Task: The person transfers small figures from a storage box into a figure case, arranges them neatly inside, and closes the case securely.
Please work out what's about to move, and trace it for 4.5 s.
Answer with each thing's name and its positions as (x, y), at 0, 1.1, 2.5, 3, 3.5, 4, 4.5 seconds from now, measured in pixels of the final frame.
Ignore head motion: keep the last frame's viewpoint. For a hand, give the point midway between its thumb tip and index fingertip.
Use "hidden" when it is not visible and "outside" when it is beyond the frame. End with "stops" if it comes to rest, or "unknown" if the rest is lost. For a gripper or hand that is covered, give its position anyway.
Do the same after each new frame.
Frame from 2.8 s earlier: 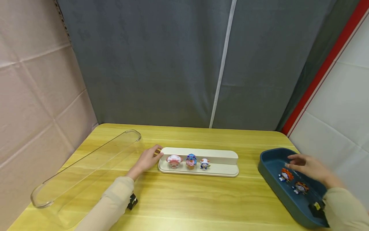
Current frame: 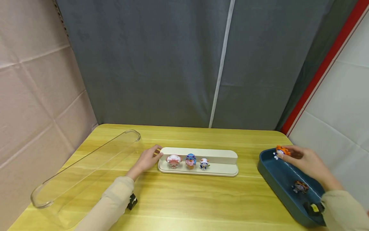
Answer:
small figure with orange hat: (281, 153) (255, 150) (230, 162) (225, 163) (222, 164) (220, 165) (218, 165)
right hand: (283, 153) (257, 151) (230, 163) (224, 164) (220, 165) (219, 165) (218, 166)

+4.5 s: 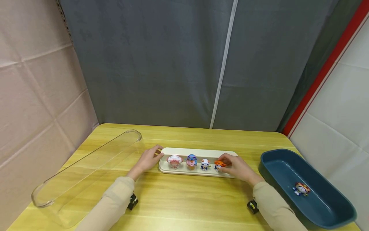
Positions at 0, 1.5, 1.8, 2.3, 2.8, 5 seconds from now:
right hand: (219, 167) (221, 164) (226, 159) (238, 150) (260, 149) (300, 185)

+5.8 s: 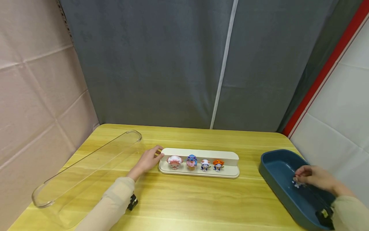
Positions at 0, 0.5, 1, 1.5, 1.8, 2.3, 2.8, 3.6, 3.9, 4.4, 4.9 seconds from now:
small figure with red and yellow hat: (298, 182) (294, 170) (286, 159) (271, 154) (261, 153) (248, 158) (241, 163) (233, 167) stops
right hand: (298, 179) (292, 167) (284, 157) (268, 151) (259, 151) (245, 157) (238, 162) (232, 166) stops

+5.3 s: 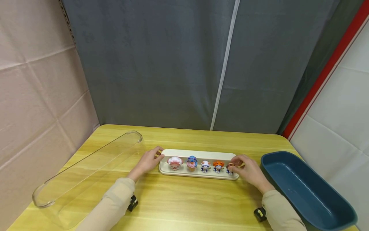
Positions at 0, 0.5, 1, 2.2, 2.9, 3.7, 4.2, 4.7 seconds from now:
clear plastic case cover: (91, 176) (91, 176) (91, 176) (91, 176) (91, 176) (91, 176) (93, 175) (96, 162)
left hand: (164, 154) (164, 154) (161, 147) (124, 145) (107, 160) (106, 162) (108, 161) (110, 150)
right hand: (231, 166) (243, 157) (243, 163) (237, 174) stops

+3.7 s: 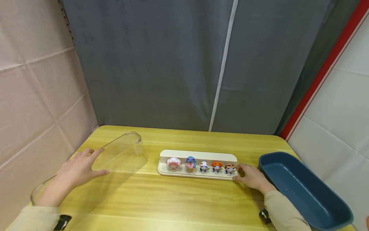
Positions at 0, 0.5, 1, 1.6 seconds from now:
clear plastic case cover: (90, 176) (91, 176) (95, 162) (109, 140)
left hand: (105, 162) (107, 161) (109, 151) (118, 133)

